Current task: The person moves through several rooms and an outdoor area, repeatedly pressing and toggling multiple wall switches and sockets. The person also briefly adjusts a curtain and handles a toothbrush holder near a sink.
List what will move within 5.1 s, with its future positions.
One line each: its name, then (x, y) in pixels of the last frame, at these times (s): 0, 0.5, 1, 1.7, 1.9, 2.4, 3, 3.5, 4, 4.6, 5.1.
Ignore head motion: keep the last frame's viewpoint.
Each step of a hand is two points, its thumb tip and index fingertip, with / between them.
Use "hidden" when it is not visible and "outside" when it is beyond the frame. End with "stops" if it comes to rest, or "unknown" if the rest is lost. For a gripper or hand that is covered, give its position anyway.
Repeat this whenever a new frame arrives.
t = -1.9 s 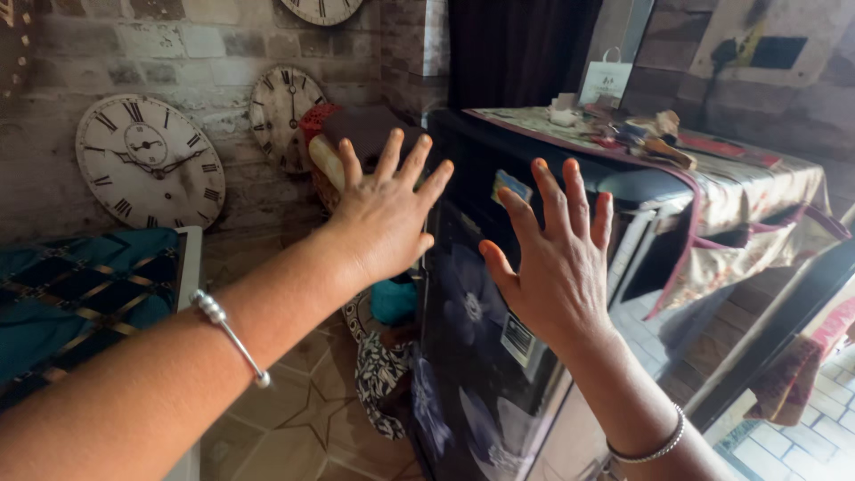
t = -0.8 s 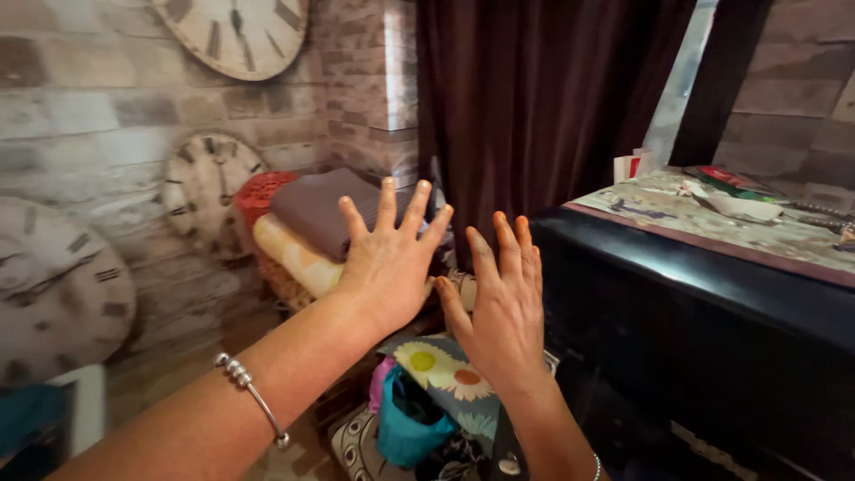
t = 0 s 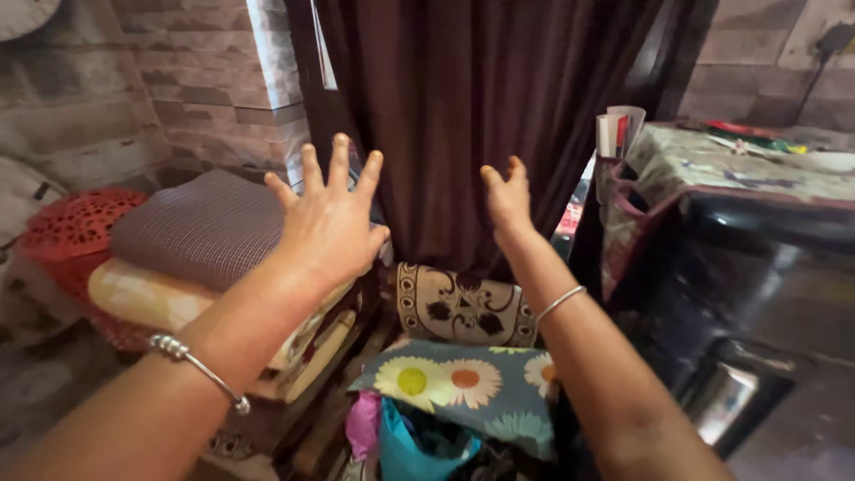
dark brown curtain with gold trim: (474, 114) (474, 114) (477, 5) outside outside outside outside outside outside outside hidden
left hand: (385, 235)/(375, 152) (357, 193)/(362, 137) (354, 153)/(361, 110) (268, 72)/(260, 37) (260, 62)/(251, 28) (313, 72)/(316, 34) (318, 72)/(322, 39) (286, 23)/outside outside outside outside
right hand: (486, 168)/(513, 156) (541, 84)/(600, 85) (567, 30)/(579, 29) outside (231, 30)/(236, 25) (372, 55)/(418, 47) (371, 73)/(404, 60) (292, 88)/(305, 63) outside outside outside

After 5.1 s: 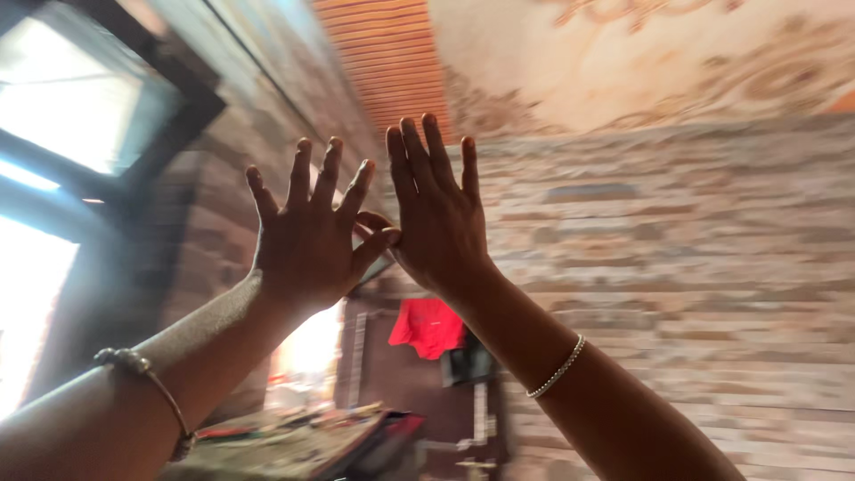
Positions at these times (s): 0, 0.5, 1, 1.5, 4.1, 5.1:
left hand: (394, 239)/(365, 166) (711, 216)/(658, 142) outside outside outside/(706, 434) (587, 470)/(561, 443)
right hand: (366, 213)/(396, 127) (658, 200)/(705, 93) outside outside outside outside/(646, 461)

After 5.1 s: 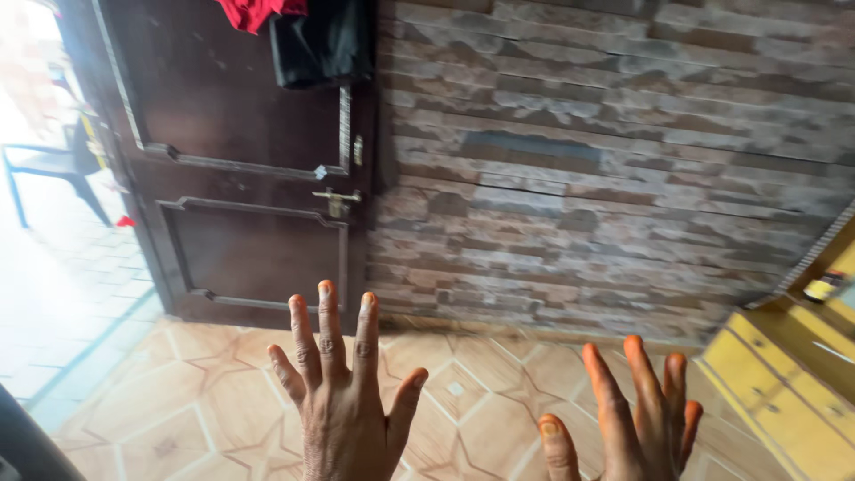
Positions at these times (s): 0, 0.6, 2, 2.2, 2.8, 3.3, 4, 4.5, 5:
left hand: (419, 368)/(365, 299) (247, 227)/(199, 192) (28, 107)/outside (2, 105)/outside outside outside outside outside outside
right hand: (543, 415)/(588, 358) (288, 236)/(305, 199) (37, 117)/(40, 98) (16, 114)/(17, 97) outside outside outside outside outside

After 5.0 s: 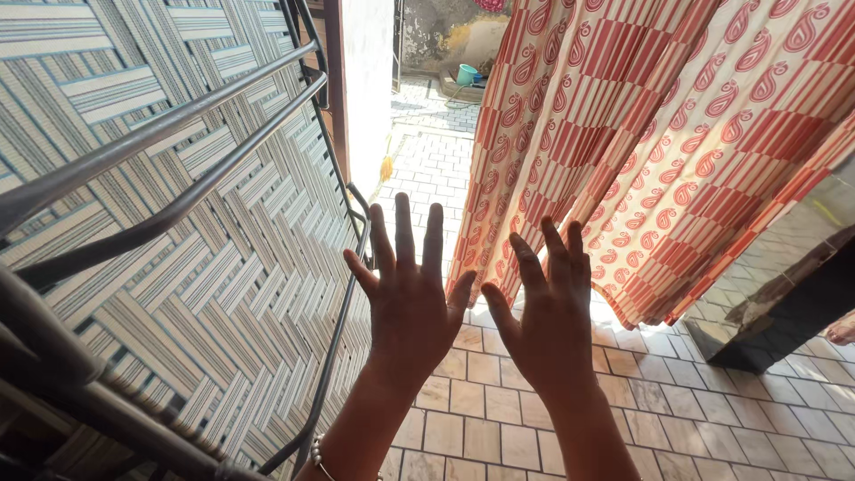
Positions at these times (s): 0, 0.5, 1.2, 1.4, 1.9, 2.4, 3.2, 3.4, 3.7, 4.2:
left hand: (473, 276)/(431, 209) (459, 139)/(436, 102) (417, 67)/(401, 45) (404, 62)/(389, 41) (370, 46)/(357, 28) (325, 39)/(311, 24) (242, 10)/outside (236, 3)/outside outside outside
right hand: (486, 286)/(514, 236) (467, 137)/(477, 111) (420, 73)/(421, 55) (405, 64)/(406, 47) (371, 45)/(371, 27) (329, 41)/(328, 26) (249, 10)/outside (244, 3)/outside outside outside

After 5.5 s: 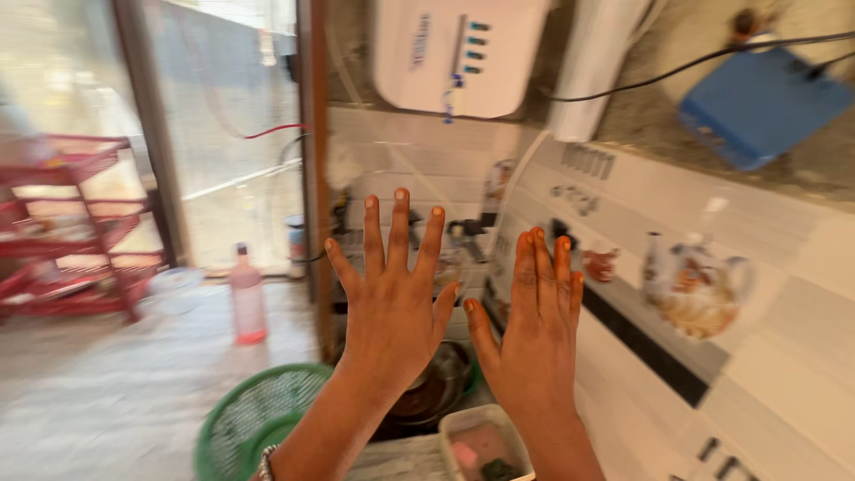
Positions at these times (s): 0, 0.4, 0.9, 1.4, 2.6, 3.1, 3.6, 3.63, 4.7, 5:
left hand: (456, 287)/(438, 212) (606, 224)/(606, 153) (705, 294)/(764, 239) (791, 300)/outside unknown
right hand: (472, 300)/(529, 238) (613, 254)/(699, 180) (645, 230)/(711, 159) outside outside outside outside outside outside outside

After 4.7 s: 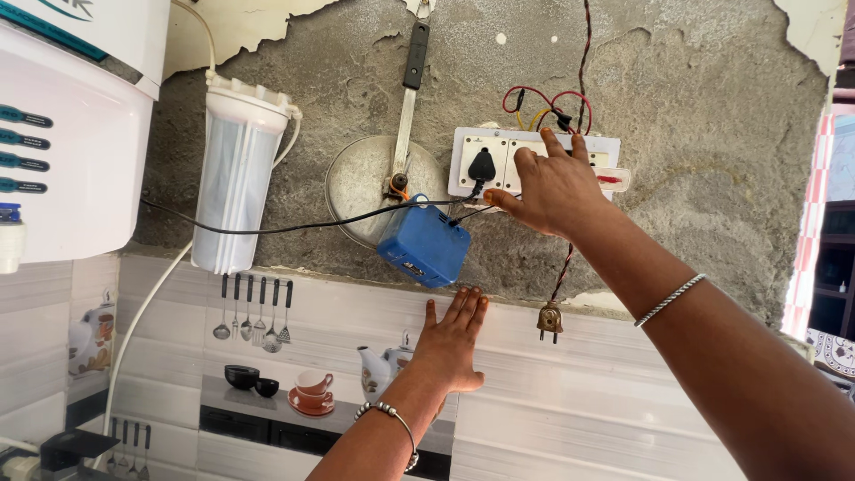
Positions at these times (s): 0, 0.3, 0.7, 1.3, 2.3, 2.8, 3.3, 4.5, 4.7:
blue box-shaped speaker: (425, 243) (425, 243) (425, 243) (426, 245) (376, 243) stops
thin black charging cable: (473, 214) (473, 214) (533, 187) (537, 191) (557, 221) (534, 227) stops
left hand: (476, 382)/(483, 300) (475, 381)/(483, 299) (475, 380)/(482, 298) (426, 248)/(402, 250) (387, 248)/(345, 219) (516, 210)/(504, 182) (524, 217)/(529, 162) (506, 202)/(521, 181) (514, 199)/(532, 181)
right hand: (488, 196)/(524, 162) (481, 204)/(511, 170) (458, 237)/(466, 215) (454, 233)/(470, 224) (538, 314)/(538, 282) (597, 459)/(597, 407) (626, 374)/(626, 321) (636, 159)/(602, 153) (636, 164)/(603, 154)

